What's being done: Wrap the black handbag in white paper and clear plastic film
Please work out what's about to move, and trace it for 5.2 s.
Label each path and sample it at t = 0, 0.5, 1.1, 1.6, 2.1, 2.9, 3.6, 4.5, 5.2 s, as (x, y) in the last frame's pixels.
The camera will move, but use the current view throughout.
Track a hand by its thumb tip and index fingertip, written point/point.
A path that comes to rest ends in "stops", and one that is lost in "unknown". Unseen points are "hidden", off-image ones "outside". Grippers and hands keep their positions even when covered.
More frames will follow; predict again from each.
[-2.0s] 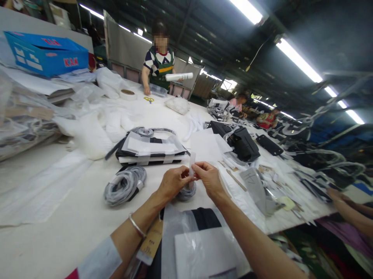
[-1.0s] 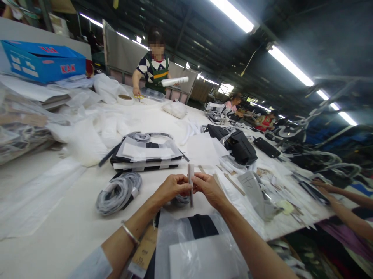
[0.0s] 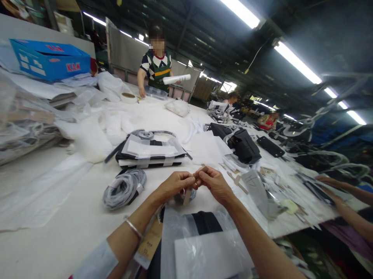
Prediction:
brown-backed tape strip: (190, 186) (198, 178) (194, 186) (191, 181) (193, 184) (203, 183) (192, 192) (204, 183) (200, 181)
left hand: (196, 179)/(195, 187) (198, 184)/(196, 184) (197, 181)/(196, 184) (196, 182)/(193, 180) (199, 183)/(195, 183) (186, 185)/(184, 175) (181, 183)/(187, 172) (202, 188)/(203, 189) (202, 183)/(203, 187)
right hand: (199, 172)/(196, 175) (199, 174)/(198, 169) (199, 175)/(198, 166) (238, 167)/(235, 160) (198, 178)/(195, 174) (209, 185)/(206, 183) (195, 195)/(193, 196) (202, 185)/(203, 178) (202, 182)/(202, 174)

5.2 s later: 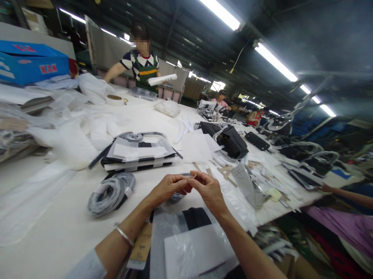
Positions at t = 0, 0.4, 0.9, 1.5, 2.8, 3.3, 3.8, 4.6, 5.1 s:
brown-backed tape strip: (189, 179) (187, 179) (184, 180) (186, 181) (190, 176) (187, 187) (182, 169) (187, 173) (197, 186)
left hand: (190, 181)/(192, 185) (184, 172)/(189, 179) (187, 179)/(188, 183) (187, 182)/(193, 178) (193, 184)/(191, 186) (189, 179)/(188, 186) (181, 170)/(182, 176) (180, 177)/(182, 169) (173, 181)/(173, 172)
right hand: (190, 179)/(190, 172) (188, 182)/(185, 171) (182, 185)/(177, 178) (186, 185)/(182, 175) (187, 179)/(189, 169) (189, 179)/(188, 168) (239, 160)/(239, 155) (198, 170)/(197, 174) (206, 185)/(205, 187)

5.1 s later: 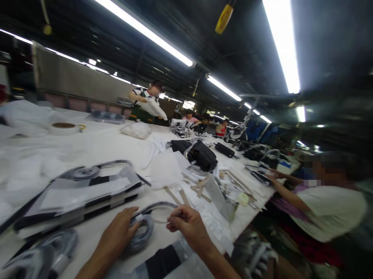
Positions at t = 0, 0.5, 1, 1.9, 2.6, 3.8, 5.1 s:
coiled strap wrapped in film: (139, 232) (137, 232) (142, 230) (142, 238) (143, 239) (145, 243) (141, 248)
brown-backed tape strip: (160, 222) (158, 228) (152, 231) (144, 219) (140, 216) (145, 223) (142, 222)
left hand: (138, 220)/(139, 208) (141, 216)/(138, 216) (138, 221)/(139, 217) (143, 223)/(144, 217) (136, 214)/(136, 212) (143, 223)/(144, 226) (143, 223)/(143, 224)
right hand: (168, 217)/(171, 218) (167, 227)/(167, 223) (161, 227)/(164, 226) (149, 224)/(144, 230) (151, 226)/(145, 230) (149, 227)/(146, 230) (143, 231)/(147, 228)

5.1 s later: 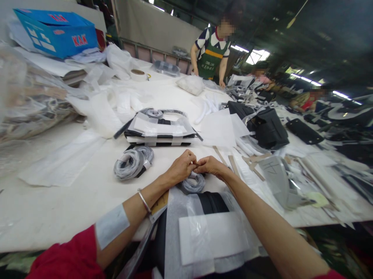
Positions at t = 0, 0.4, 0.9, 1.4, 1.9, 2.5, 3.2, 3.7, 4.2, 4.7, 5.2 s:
coiled strap wrapped in film: (193, 182) (193, 181) (192, 181) (187, 178) (193, 181) (192, 181) (191, 181) (193, 176) (191, 169) (190, 166) (190, 163)
left hand: (195, 166)/(195, 167) (191, 170)/(195, 165) (190, 174)/(197, 170) (191, 171)/(193, 170) (191, 173)/(193, 171) (190, 170)/(194, 165) (190, 172)/(193, 167) (194, 171)/(193, 167) (200, 165)/(193, 163) (200, 166)/(196, 164) (197, 164)/(194, 161)
right hand: (195, 172)/(197, 171) (194, 169)/(196, 169) (194, 169)/(199, 170) (194, 168)/(194, 164) (195, 168)/(197, 169) (195, 172)/(191, 171) (194, 172)/(194, 171) (244, 173)/(241, 171) (307, 193)/(306, 195) (302, 190)/(306, 193) (317, 205)/(320, 207)

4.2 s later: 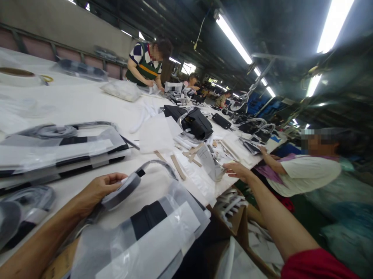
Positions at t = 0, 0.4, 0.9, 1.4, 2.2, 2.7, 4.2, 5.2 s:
coiled strap wrapped in film: (121, 191) (119, 188) (119, 184) (117, 183) (128, 185) (126, 183) (134, 184) (124, 182)
right hand: (223, 166)/(224, 167) (221, 165)/(224, 166) (230, 172)/(231, 172) (216, 178)/(218, 179) (126, 185)/(130, 183) (120, 197)/(126, 193) (129, 180)/(133, 182) (134, 177)/(139, 179)

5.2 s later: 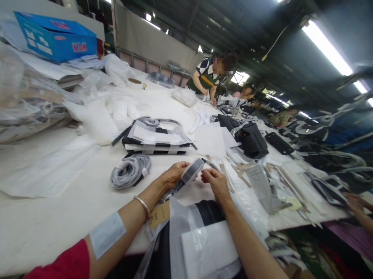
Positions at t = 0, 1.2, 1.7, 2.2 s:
black handbag wrapped in white paper: (201, 236) hidden (205, 215) (208, 142)
coiled strap wrapped in film: (192, 170) (192, 182) (197, 188) (222, 107)
left hand: (197, 171)/(193, 169) (192, 178)/(190, 173) (189, 183)/(195, 176) (217, 96)/(224, 90)

